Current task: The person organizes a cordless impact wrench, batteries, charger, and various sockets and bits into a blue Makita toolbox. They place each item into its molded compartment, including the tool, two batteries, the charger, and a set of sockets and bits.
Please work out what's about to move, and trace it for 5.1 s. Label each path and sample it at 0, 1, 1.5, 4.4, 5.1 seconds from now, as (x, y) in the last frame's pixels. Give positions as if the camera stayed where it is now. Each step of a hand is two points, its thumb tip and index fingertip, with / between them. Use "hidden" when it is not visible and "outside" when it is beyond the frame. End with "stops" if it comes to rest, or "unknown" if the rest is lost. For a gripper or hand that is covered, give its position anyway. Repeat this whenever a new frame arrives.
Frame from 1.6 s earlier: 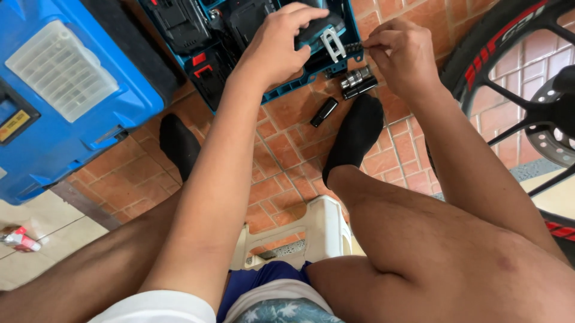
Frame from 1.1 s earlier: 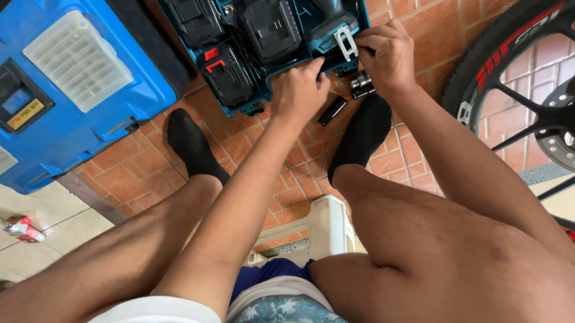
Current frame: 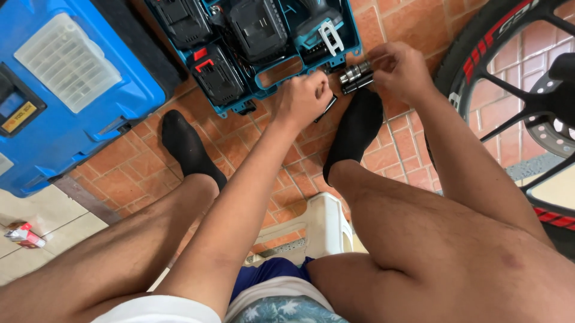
short black socket: (328, 106) (331, 103) (327, 106) (222, 22) outside
silver drill chuck: (355, 74) (355, 72) (354, 78) outside outside
left hand: (325, 85)/(319, 93) (335, 120)/(323, 94) (325, 116)/(320, 99) (214, 22)/outside outside
right hand: (377, 71)/(369, 57) (366, 96)/(364, 63) (363, 81)/(372, 72) outside outside

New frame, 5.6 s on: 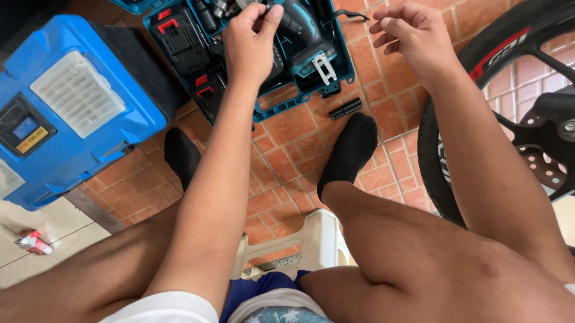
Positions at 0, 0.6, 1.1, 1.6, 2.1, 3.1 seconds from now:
long black socket: (345, 109) (345, 109) (345, 109) (345, 109) (345, 109) (354, 66)
left hand: (277, 8)/(273, 26) (324, 4)/(310, 14) (300, 54)/(291, 52) unknown
right hand: (385, 20)/(374, 18) (383, 33)/(375, 35) (381, 30)/(372, 31) (396, 27)/(389, 26) (377, 95)/(360, 89) (359, 76)/(359, 59)

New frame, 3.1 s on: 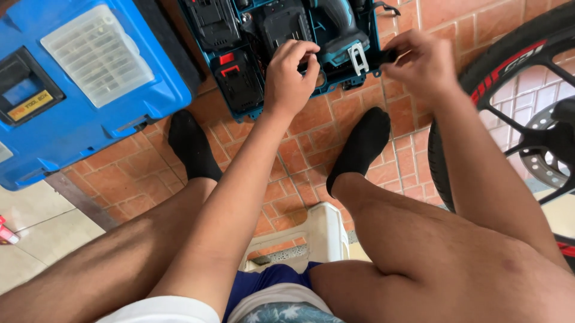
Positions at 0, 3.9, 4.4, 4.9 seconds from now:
long black socket: (385, 57) hidden (302, 24) outside
white plastic step stool: (296, 238) (296, 238) (296, 238) (309, 233)
left hand: (312, 57)/(319, 52) (263, 25)/outside (284, 33)/(266, 33) (318, 248)/(299, 257)
right hand: (385, 68)/(388, 50) outside (322, 2)/outside outside

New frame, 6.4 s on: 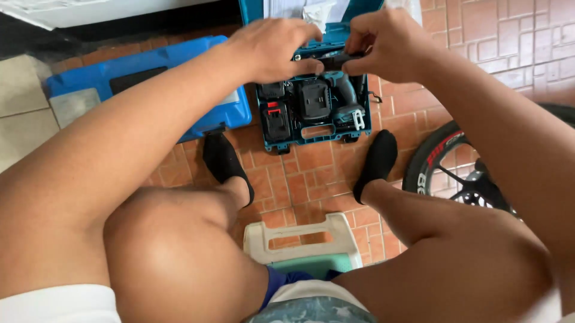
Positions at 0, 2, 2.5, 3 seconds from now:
right hand: (348, 67)/(357, 53) (287, 76)/(292, 68) (308, 60)/(308, 66) (363, 58)/(357, 61)

